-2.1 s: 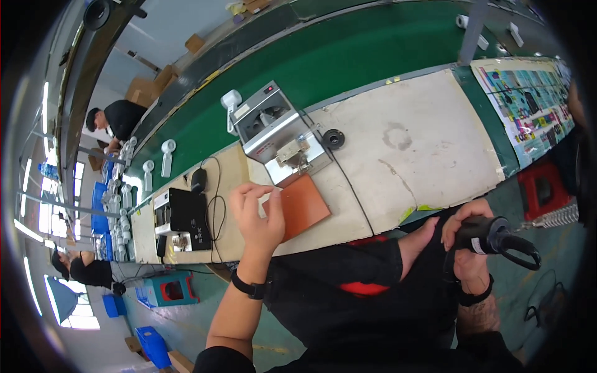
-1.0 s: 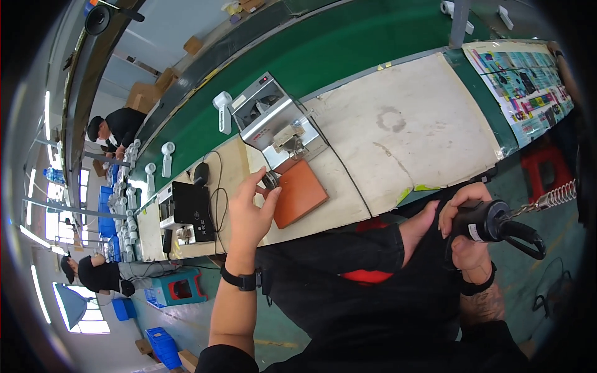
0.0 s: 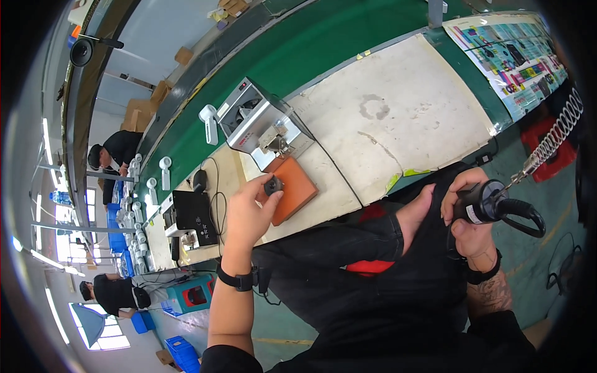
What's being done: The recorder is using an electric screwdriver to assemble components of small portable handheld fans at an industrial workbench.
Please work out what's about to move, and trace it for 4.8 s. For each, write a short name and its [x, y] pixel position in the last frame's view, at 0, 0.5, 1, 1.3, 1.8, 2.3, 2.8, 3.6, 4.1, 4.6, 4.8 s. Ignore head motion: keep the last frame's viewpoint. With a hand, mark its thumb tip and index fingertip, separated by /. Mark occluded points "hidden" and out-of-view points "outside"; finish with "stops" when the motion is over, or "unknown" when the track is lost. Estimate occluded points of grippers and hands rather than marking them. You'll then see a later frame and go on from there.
black electric screwdriver: [478, 203] [481, 205] [495, 180] [454, 107] [357, 109] [349, 115] [330, 118] [425, 70] [456, 146] [522, 189] [513, 188]
small black round magnet: [273, 186] [320, 177] [279, 190] [267, 195] [267, 195] [267, 195] [267, 195] [267, 195] [267, 187] [328, 110] [336, 112]
left hand: [282, 199]/[271, 178] [325, 189]/[324, 171] [290, 199]/[280, 177] [310, 209]/[298, 189] [341, 235]/[319, 221] [337, 225]/[318, 227] [327, 214]/[318, 215] [227, 140]/[221, 133] [281, 199]/[275, 187] [334, 128]/[332, 121] [341, 127]/[343, 122]
right hand: [452, 227]/[458, 185] [448, 235]/[456, 190] [466, 209]/[454, 157] [520, 81]/[417, 35] [472, 29]/[302, 2] [457, 44]/[324, 41] [433, 55]/[316, 56] [494, 42]/[394, 14] [498, 145]/[445, 97] [497, 215]/[488, 161] [467, 204]/[480, 168]

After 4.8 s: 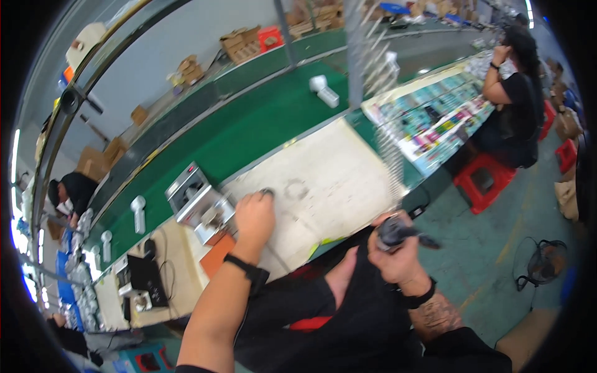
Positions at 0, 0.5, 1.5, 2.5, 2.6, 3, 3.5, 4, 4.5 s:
black electric screwdriver: [394, 234] [327, 221] [243, 200] stops
left hand: [271, 206]/[272, 202] [300, 311]/[297, 308] [292, 287]/[293, 285] [270, 324]/[260, 325] [271, 323]/[261, 324] [271, 320]/[259, 323] [288, 312]/[275, 314] [189, 221]/[190, 223] [295, 113]/[286, 118]
right hand: [370, 255]/[380, 226] [319, 241]/[325, 227] [287, 288]/[293, 284] [271, 319]/[261, 324] [271, 318]/[262, 322] [270, 315]/[262, 321] [282, 318]/[279, 315] [394, 180]/[399, 190] [399, 172]/[404, 178]

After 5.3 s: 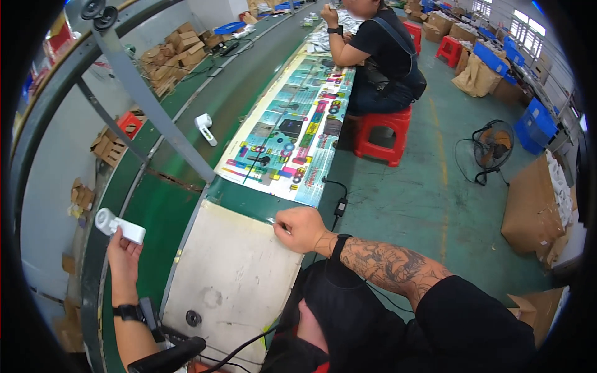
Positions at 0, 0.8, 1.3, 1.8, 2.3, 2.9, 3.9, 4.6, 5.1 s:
white handheld fan: [118, 227] outside outside outside outside outside outside outside outside
left hand: [121, 229]/[130, 227] outside outside outside outside outside outside outside outside
right hand: [282, 228]/[289, 229] outside outside outside/[224, 367] outside outside outside outside outside

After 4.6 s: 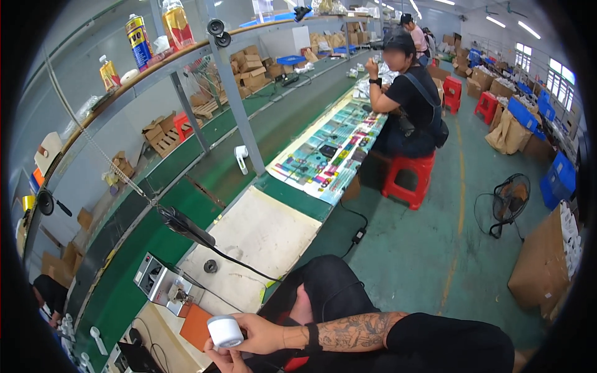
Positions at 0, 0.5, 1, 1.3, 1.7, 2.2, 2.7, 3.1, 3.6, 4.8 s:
black electric screwdriver: [187, 228] [187, 228] [191, 270] [242, 245] [231, 244] [170, 258] [183, 259] [184, 263] [186, 273] [194, 267]
white handheld fan: [224, 336] [193, 340] [192, 320] [186, 309] [179, 317] [175, 317] [179, 316] stops
left hand: [233, 349]/[217, 339] [193, 353]/[188, 345] [192, 329]/[184, 324] [194, 318]/[188, 309] [204, 322]/[195, 313] stops
right hand: [231, 349]/[221, 334] [210, 314]/[203, 289] [167, 296]/[165, 263] [193, 259]/[196, 254] [198, 251]/[182, 257] [147, 265]/[142, 281] [159, 263]/[149, 283] [159, 267]/[153, 287] [162, 284]/[160, 295] [168, 270]/[158, 287]

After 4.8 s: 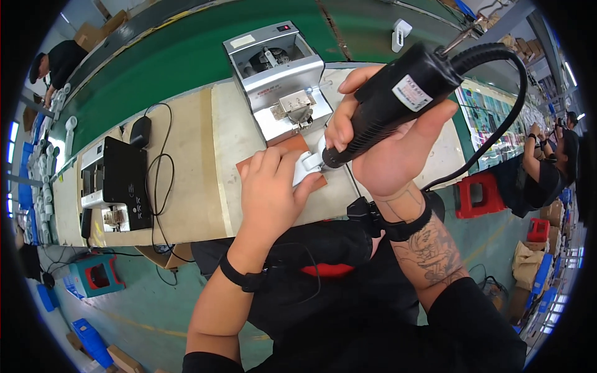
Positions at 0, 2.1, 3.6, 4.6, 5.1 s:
black electric screwdriver: [387, 104] [507, 182] [505, 162] [491, 176] [366, 46]
white handheld fan: [313, 161] [190, 46] [156, 63] stops
white handheld fan: [400, 34] [400, 34] [364, 143] [300, 153] [321, 156]
left hand: [316, 178]/[304, 156] [186, 51]/[185, 37] [443, 167]/[449, 145] [312, 184]/[309, 170] [319, 186]/[317, 170]
right hand: [474, 112]/[349, 88] [520, 186]/[493, 178] [486, 172]/[500, 134] [505, 191]/[474, 125] [395, 44]/[337, 34]

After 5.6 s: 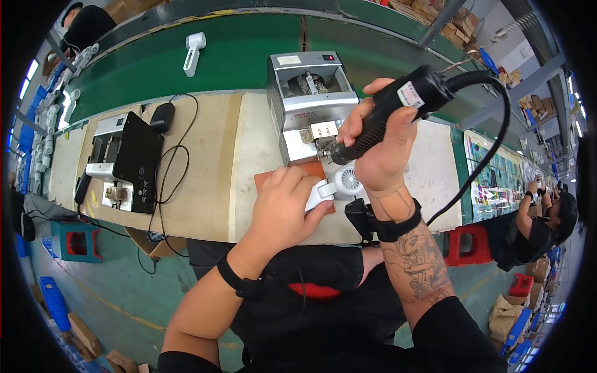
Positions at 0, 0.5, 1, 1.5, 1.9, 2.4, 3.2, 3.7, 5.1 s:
black electric screwdriver: [390, 112] [382, 133] [386, 123] [407, 134] [402, 154] [362, 147] [441, 231] [440, 240] [411, 189]
white handheld fan: [334, 186] [332, 191] [334, 187] [335, 187] [334, 189] [335, 204] [236, 75] [244, 40] [231, 41]
left hand: [328, 206]/[322, 185] [328, 207]/[324, 182] [326, 208]/[320, 182] [329, 205]/[323, 182] [329, 206]/[324, 185] [333, 211]/[328, 187] [220, 97]/[217, 91] [235, 68]/[226, 56] [330, 246]/[345, 246]
right hand: [411, 111]/[369, 90] [396, 146]/[360, 117] [406, 136]/[364, 99] [434, 140]/[388, 114] [427, 172]/[386, 134] [367, 181]/[352, 147] [427, 255]/[434, 241] [422, 256]/[428, 241] [301, 284]/[317, 252]

